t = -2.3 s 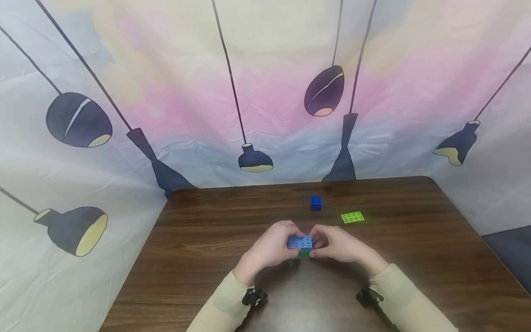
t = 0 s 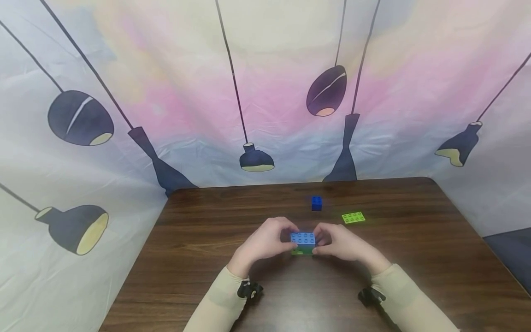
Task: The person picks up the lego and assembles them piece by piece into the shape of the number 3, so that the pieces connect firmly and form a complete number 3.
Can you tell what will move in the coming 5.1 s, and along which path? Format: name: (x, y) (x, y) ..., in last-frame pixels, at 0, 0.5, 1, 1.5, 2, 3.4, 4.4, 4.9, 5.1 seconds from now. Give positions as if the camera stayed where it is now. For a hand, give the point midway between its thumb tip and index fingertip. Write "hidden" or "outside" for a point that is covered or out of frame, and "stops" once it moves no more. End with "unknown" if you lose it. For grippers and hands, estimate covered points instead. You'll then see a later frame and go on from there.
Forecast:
right hand: (307, 247) (307, 247) (307, 247) (307, 247) (307, 247) (316, 216) (315, 199) stops

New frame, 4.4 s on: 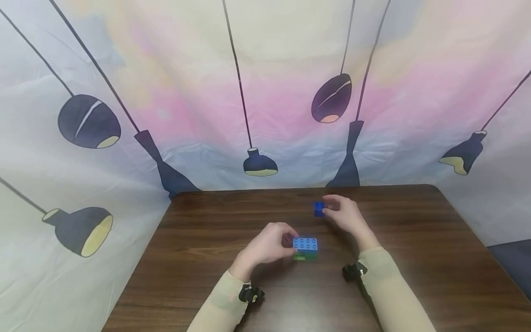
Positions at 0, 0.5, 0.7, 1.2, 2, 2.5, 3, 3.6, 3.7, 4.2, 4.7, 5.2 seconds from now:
dark blue 2x2 lego brick: (319, 209) (319, 209) (319, 210) (319, 212) (318, 212) (318, 212) (317, 213) (317, 213) (317, 213) (317, 213) (320, 216) (323, 220)
right hand: (318, 204) (316, 205) (316, 205) (314, 209) (313, 212) (313, 213) (313, 213) (313, 214) (313, 214) (312, 213) (317, 216) (319, 220)

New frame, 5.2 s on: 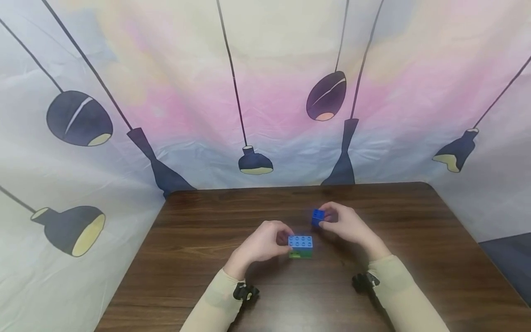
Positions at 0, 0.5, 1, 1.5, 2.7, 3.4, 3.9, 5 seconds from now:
dark blue 2x2 lego brick: (318, 218) (316, 221) (312, 226) (309, 232) stops
right hand: (314, 218) (313, 222) (308, 228) (304, 233) (302, 238) stops

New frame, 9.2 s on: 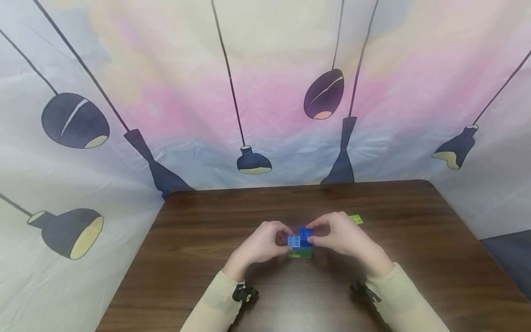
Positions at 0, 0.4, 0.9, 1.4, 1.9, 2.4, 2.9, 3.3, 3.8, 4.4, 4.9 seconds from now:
right hand: (301, 236) (302, 238) (301, 237) (302, 236) (302, 236) (302, 236) (302, 236) (302, 235) (318, 226) (337, 217) (350, 217)

